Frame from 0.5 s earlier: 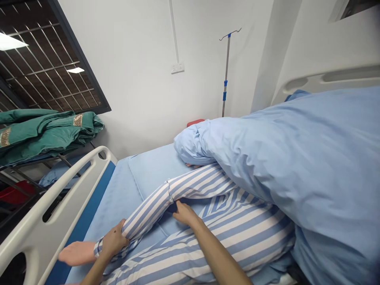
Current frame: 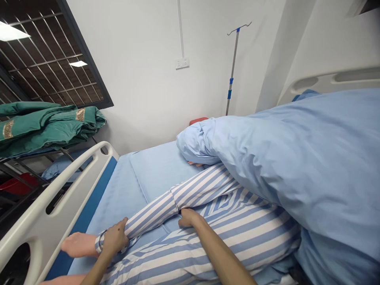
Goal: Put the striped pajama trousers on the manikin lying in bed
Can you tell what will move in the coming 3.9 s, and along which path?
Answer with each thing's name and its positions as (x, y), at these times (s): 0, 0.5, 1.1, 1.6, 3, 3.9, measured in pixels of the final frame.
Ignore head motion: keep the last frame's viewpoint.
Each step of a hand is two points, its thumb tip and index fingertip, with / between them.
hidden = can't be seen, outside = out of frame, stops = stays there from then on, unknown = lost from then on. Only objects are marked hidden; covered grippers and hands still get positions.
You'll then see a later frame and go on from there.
manikin leg in striped pajamas: (173, 200) (171, 188) (178, 155) (167, 165) (168, 201) (158, 208)
left hand: (122, 235)/(127, 218) (127, 229)/(130, 212) (158, 201)/(156, 190) unknown
right hand: (182, 224)/(180, 216) (172, 206)/(174, 202) (184, 157)/(187, 161) (174, 167)/(174, 171) (173, 213)/(173, 214) (157, 203)/(156, 201)

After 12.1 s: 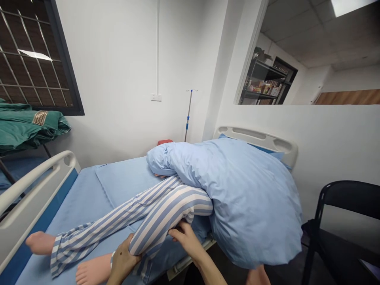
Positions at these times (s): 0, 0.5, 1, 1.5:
manikin leg in striped pajamas: (175, 207) (173, 213) (159, 238) (155, 245)
left hand: (135, 254)/(138, 240) (125, 261)/(130, 250) outside/(96, 278) outside/(87, 284)
right hand: (171, 229)/(168, 224) (166, 240)/(164, 230) (148, 269)/(148, 258) (145, 267)/(145, 269)

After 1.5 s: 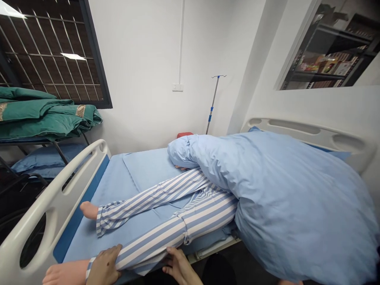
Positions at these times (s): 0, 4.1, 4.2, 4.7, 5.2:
left hand: (113, 271)/(123, 247) (83, 281)/outside (80, 282)/outside (111, 219)/(115, 211) (110, 218)/(112, 206)
right hand: (170, 247)/(169, 248) outside/(103, 279) (123, 254)/(115, 251) (137, 226)/(138, 230) (137, 227)/(138, 231)

